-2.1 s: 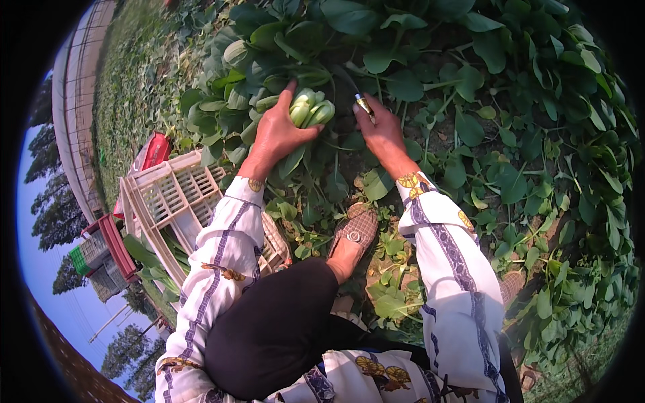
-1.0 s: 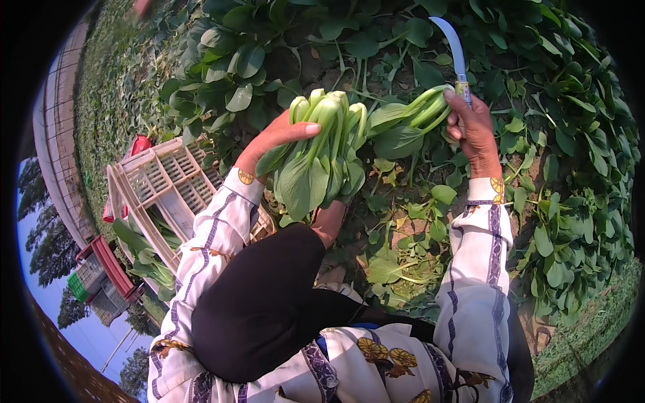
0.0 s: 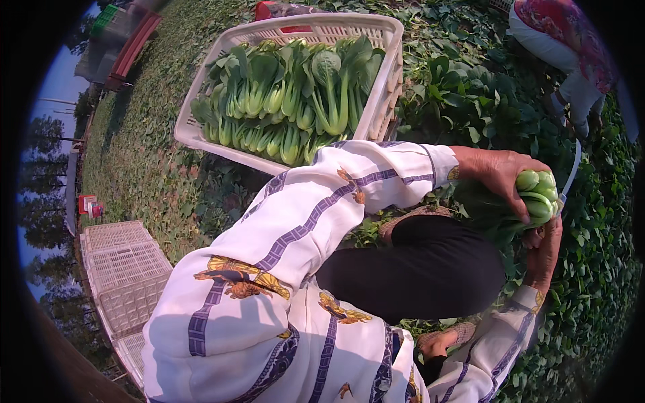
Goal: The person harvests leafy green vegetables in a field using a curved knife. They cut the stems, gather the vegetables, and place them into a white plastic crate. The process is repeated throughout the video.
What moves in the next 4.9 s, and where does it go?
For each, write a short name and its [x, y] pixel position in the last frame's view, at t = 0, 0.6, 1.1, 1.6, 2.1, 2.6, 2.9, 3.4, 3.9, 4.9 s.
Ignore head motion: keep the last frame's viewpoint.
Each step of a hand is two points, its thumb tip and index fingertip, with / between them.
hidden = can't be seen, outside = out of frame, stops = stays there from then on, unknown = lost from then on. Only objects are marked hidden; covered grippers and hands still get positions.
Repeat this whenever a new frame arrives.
curved harvesting knife: [567, 186] [147, 65] [201, 81] [244, 34] [567, 219] [578, 212] [581, 205] [578, 197] [577, 203] [576, 214]
bunch of bok choy: [514, 201] [124, 85] [171, 71] [255, 30] [255, 30] hidden hidden hidden hidden hidden
bunch of bok choy: hidden hidden hidden hidden hidden [589, 190] [585, 180] [585, 177] [582, 177] [577, 202]
left hand: [522, 223]/[550, 191] [168, 82]/[157, 62] [194, 102]/[193, 82] [259, 80]/[257, 74] [415, 6]/outside [583, 198]/[582, 198] [575, 183]/[578, 183] [575, 181]/[578, 181] [574, 183]/[576, 181] [568, 205]/[572, 207]
right hand: [553, 210]/[544, 200] [152, 87]/[147, 63] [199, 93]/[204, 88] [253, 52]/[252, 50] [564, 223]/[556, 224] [575, 213]/[573, 213] [579, 207]/[579, 208] [576, 198]/[578, 197] [575, 205]/[576, 205] [572, 216]/[569, 217]

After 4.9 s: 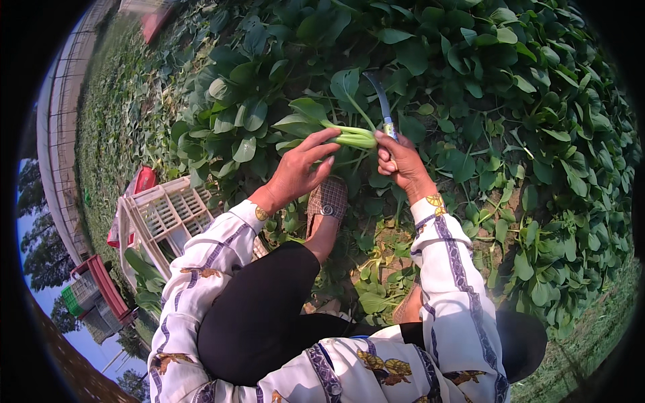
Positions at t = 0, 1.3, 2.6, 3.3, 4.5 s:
curved harvesting knife: [386, 112] [335, 129] [350, 137] [346, 44] [369, 45]
bunch of bok choy: [331, 131] [286, 151] [311, 165] [263, 53] [296, 63]
left hand: [329, 161]/[339, 147] [316, 157]/[323, 142] [342, 158]/[341, 162] [296, 42]/[297, 40] [321, 73]/[323, 48]
right hand: [378, 134]/[379, 139] [336, 153]/[341, 157] [356, 153]/[356, 132] [344, 57]/[353, 47] [360, 57]/[362, 53]

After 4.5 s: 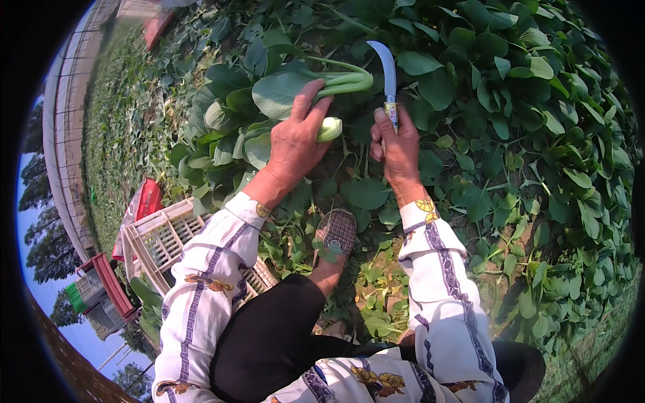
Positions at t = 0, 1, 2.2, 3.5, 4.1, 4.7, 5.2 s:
curved harvesting knife: [390, 91] [344, 204] [322, 159] [306, 144] [376, 154] [337, 168] [316, 152]
bunch of bok choy: [294, 126] [296, 230] [251, 152] [235, 150] [274, 200] [299, 215] [278, 202]
left hand: [327, 130]/[330, 97] [315, 218]/[320, 201] [286, 150]/[284, 135] [258, 148]/[258, 126] [299, 200]/[295, 170] [308, 200]/[315, 186] [282, 182]/[291, 167]
right hand: [378, 111]/[380, 99] [350, 223]/[355, 202] [321, 177]/[326, 168] [304, 160]/[307, 149] [358, 177]/[366, 184] [329, 188]/[326, 188] [305, 182]/[307, 172]

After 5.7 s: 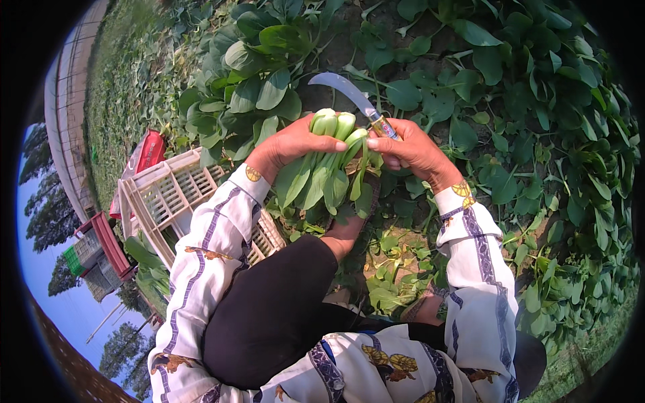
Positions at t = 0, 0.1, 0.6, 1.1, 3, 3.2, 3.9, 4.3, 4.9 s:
curved harvesting knife: [367, 108] [368, 110] [372, 71] [317, 53] [348, 113] [348, 112] [329, 87] [277, 68] [277, 80]
bunch of bok choy: [329, 156] [324, 155] [261, 70] [240, 79] [313, 192] [312, 187] [284, 158] [229, 105] [224, 109]
left hand: [344, 148]/[357, 128] [347, 152]/[359, 132] [298, 71]/[301, 42] [268, 73]/[267, 50] [324, 152]/[344, 141] [334, 165]/[341, 141] [291, 128]/[304, 110] [239, 89]/[219, 66] [241, 94]/[229, 71]
right hand: [370, 142]/[374, 143] [375, 144]/[380, 146] [374, 95]/[377, 94] [313, 67]/[317, 60] [330, 146]/[341, 145] [324, 140]/[335, 148] [329, 105]/[326, 110] [275, 83]/[286, 65] [281, 85]/[285, 74]

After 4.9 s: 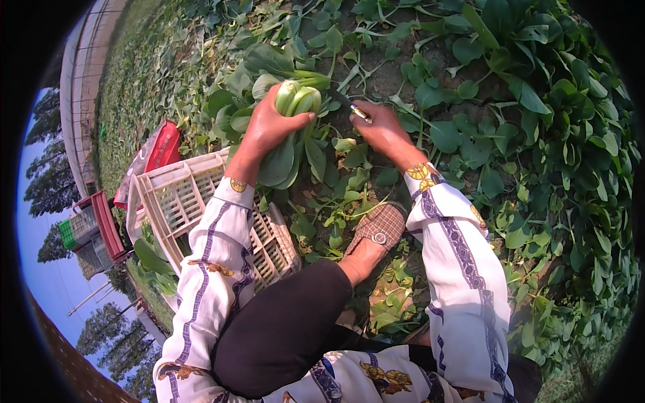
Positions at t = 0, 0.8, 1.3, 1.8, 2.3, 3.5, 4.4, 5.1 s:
curved harvesting knife: [351, 106] [434, 157] [401, 175] [354, 154] [352, 158] [403, 142] [319, 157] [438, 152]
bunch of bok choy: [289, 126] [382, 218] [357, 229] [319, 193] [309, 190] [331, 222] [289, 194] [335, 227]
left hand: [313, 114]/[299, 82] [390, 219]/[383, 156] [360, 212]/[364, 181] [328, 182]/[309, 145] [318, 184]/[307, 148] [341, 218]/[344, 173] [298, 189]/[283, 158] [341, 230]/[339, 179]
right hand: [356, 114]/[357, 100] [414, 192]/[425, 175] [381, 200]/[384, 198] [358, 169]/[361, 157] [358, 168]/[363, 154] [386, 160]/[390, 167] [323, 168]/[326, 153] [423, 167]/[421, 174]

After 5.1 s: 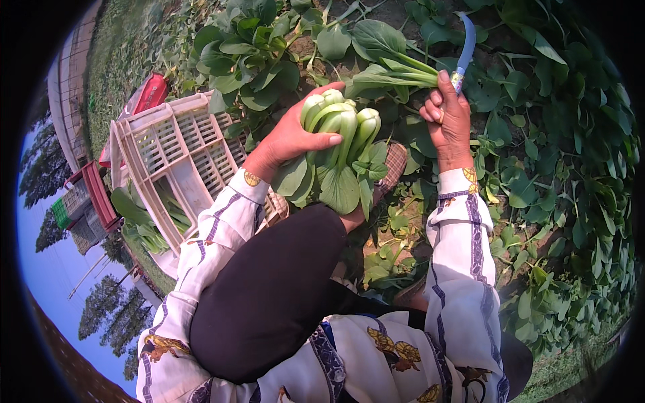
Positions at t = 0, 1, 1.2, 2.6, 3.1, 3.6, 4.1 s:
curved harvesting knife: [463, 63] hidden outside [124, 291] [100, 294] [321, 283] [464, 123]
bunch of bok choy: [333, 143] outside outside [127, 287] [131, 259] [131, 259] hidden
left hand: [341, 140]/[341, 86] outside outside [128, 285]/[125, 281] [142, 243]/[138, 238] [99, 264]/[93, 259] [396, 122]/[426, 109]
right hand: [446, 77]/[442, 87] outside outside [130, 299]/[128, 291] [111, 301]/[109, 293] [305, 291]/[320, 285] [424, 134]/[429, 132]

